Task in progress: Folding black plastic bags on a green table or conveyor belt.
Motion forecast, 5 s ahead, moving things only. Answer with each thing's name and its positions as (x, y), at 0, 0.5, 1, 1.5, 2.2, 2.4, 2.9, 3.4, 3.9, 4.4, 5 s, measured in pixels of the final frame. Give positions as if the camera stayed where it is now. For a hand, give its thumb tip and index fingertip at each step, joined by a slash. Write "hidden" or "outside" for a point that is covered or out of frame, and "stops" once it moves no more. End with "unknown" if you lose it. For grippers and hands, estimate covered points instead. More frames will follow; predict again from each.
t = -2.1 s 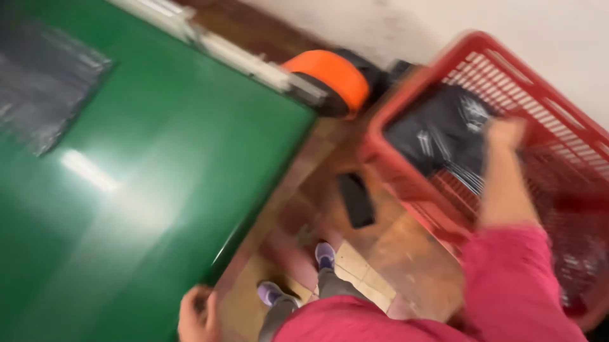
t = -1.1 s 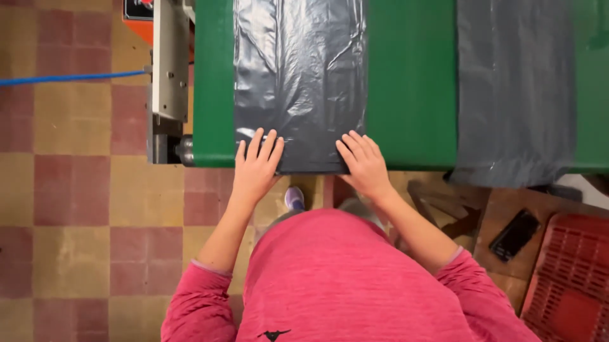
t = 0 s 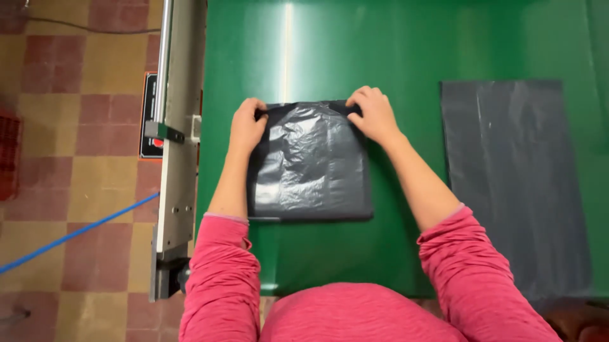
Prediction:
glossy black plastic bag: (309, 161) (303, 185) (308, 183) (328, 194) (319, 200) (312, 208) stops
dark gray plastic bag: (516, 188) (516, 188) (516, 188) (516, 188) (516, 188) (516, 188) (509, 189) (460, 141) (477, 149) (496, 169) (498, 189)
left hand: (266, 116)/(262, 108) (232, 147)/(267, 150) (265, 217)/(260, 193) (296, 242)/(289, 237) (380, 237)/(385, 216) (443, 273)/(467, 265) (467, 264)/(479, 255) (409, 105)/(395, 102) (416, 129)/(423, 130) (433, 194)/(421, 164) (478, 157)/(462, 176)
right hand: (350, 117)/(351, 104) (342, 157)/(342, 150) (354, 207)/(350, 201) (309, 249)/(301, 233) (400, 280)/(391, 276) (446, 270)/(444, 263) (568, 263)/(596, 241) (508, 91)/(529, 72) (514, 120)/(521, 111) (515, 204)/(515, 189) (497, 214)/(491, 204)

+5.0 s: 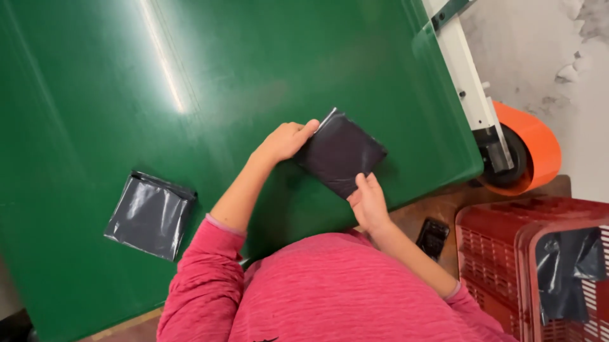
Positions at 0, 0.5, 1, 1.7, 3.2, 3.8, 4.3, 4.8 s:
glossy black plastic bag: (150, 216) (150, 216) (193, 198) (227, 184) hidden hidden hidden hidden
dark gray plastic bag: (341, 154) (341, 165) (181, 164) (232, 158) hidden hidden hidden hidden
glossy black plastic bag: hidden hidden hidden hidden hidden (181, 83) (181, 83) (210, 176)
left hand: (318, 126)/(315, 146) (326, 148)/(317, 142) (170, 148)/(156, 145) (221, 152)/(210, 140) (302, 236)/(299, 228) (220, 242)/(201, 218) (219, 261)/(201, 217) (208, 258)/(198, 232)
right hand: (355, 179)/(352, 171) (363, 166)/(363, 155) (211, 178)/(221, 157) (232, 170)/(254, 125) (490, 277)/(494, 275) (253, 246)/(252, 214) (263, 249)/(259, 213) (269, 247)/(260, 223)

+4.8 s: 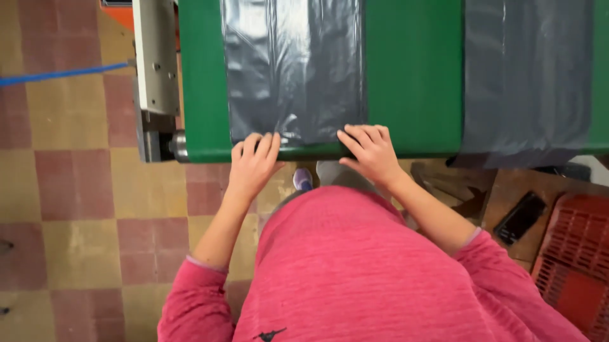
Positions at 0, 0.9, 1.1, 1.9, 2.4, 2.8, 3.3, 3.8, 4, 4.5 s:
glossy black plastic bag: (295, 71) (297, 81) (319, 77) (300, 68) (302, 85) (304, 77) (339, 86) (309, 90) (310, 107) (310, 107)
dark gray plastic bag: (528, 81) (528, 81) (528, 81) (528, 81) (528, 81) (528, 81) (528, 81) (528, 81) (528, 81) (476, 75)
left hand: (281, 162)/(277, 131) (276, 167)/(272, 146) (271, 182)/(272, 170) (263, 29)/(253, 18) (219, 64)/(231, 56) (253, 116)/(249, 103) (312, 58)/(309, 80) (371, 135)/(374, 107) (426, 177)/(455, 166) (481, 163)/(494, 152)
right hand: (344, 160)/(341, 131) (358, 150)/(356, 144) (389, 175)/(385, 165) (334, 10)/outside (359, 104)/(357, 98) (355, 115)/(351, 102) (346, 116)/(342, 106) (400, 179)/(391, 177) (438, 166)/(433, 160) (601, 136)/(598, 125)

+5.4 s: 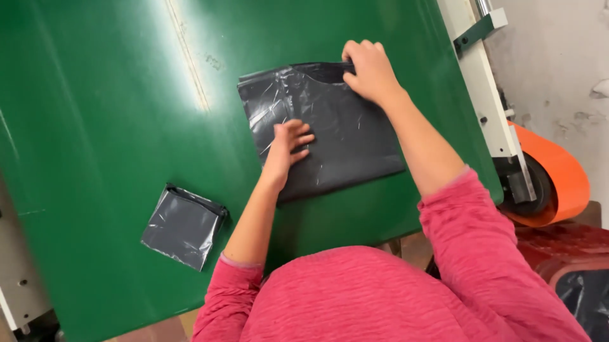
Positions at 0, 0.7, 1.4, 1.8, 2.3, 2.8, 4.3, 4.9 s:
glossy black plastic bag: (185, 227) (185, 227) (185, 227) (185, 227) (215, 218) (281, 227) hidden hidden
dark gray plastic bag: (324, 131) (346, 150) (366, 164) (307, 215) (191, 210) (318, 278) outside outside
glossy black plastic bag: hidden hidden hidden hidden hidden hidden (239, 129) (229, 231)
left hand: (280, 125)/(291, 118) (303, 193)/(301, 183) (352, 138)/(337, 129) (297, 202)/(278, 196) (200, 173)/(175, 163) (285, 228)/(276, 217) (252, 240)/(248, 228) (247, 278)/(249, 271)
right hand: (348, 76)/(349, 62) (336, 198)/(325, 177) (381, 174)/(377, 163) (335, 201)/(351, 169) (229, 195)/(243, 170) (310, 227)/(323, 209) (314, 252)/(317, 245) (334, 255)/(316, 253)

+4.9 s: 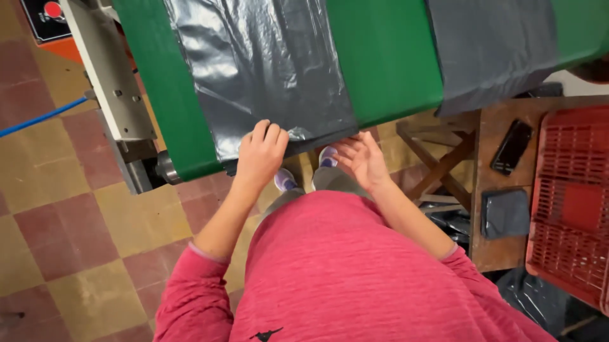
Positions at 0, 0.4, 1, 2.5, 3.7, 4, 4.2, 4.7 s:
glossy black plastic bag: (262, 74) (281, 69) (298, 38) (305, 79) (324, 80) (317, 49) stops
dark gray plastic bag: (495, 52) (495, 52) (495, 52) (495, 52) (495, 52) (495, 52) outside outside
left hand: (279, 140)/(281, 132) (295, 157)/(292, 133) (249, 80)/(238, 69) (287, 78)/(273, 42) (292, 60)/(274, 65) (417, 114)/(443, 79) (456, 113)/(480, 97) outside
right hand: (369, 130)/(348, 131) (353, 113)/(368, 87) (432, 17)/(388, 44) (288, 97)/(290, 64) (357, 126)/(345, 121) (448, 137)/(449, 124) (468, 134)/(470, 119) outside

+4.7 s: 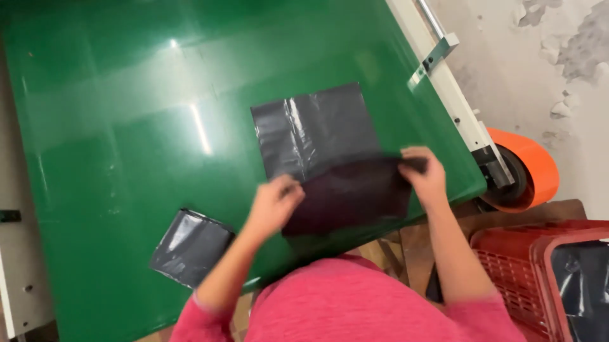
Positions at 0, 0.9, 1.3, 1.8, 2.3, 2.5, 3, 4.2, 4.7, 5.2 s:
glossy black plastic bag: (191, 247) (191, 247) (191, 247) (191, 247) (191, 247) (191, 247) (205, 297) hidden hidden hidden
dark gray plastic bag: (331, 160) (307, 167) (329, 184) (337, 203) (328, 201) (319, 223) (139, 318) outside (448, 339) outside
left hand: (301, 191)/(299, 185) (243, 164)/(276, 156) (287, 201)/(262, 177) (313, 222)/(314, 216) (322, 170)/(305, 163) (325, 182)/(316, 178) (183, 243)/(168, 241) (343, 322)/(352, 308) (323, 317)/(326, 301) (214, 323)/(195, 303)
right hand: (400, 169)/(406, 154) (352, 155)/(350, 147) (368, 194)/(362, 186) (320, 228)/(315, 215) (359, 197)/(354, 192) (363, 210)/(366, 205) (226, 263)/(233, 242) outside outside (285, 325)/(290, 305)

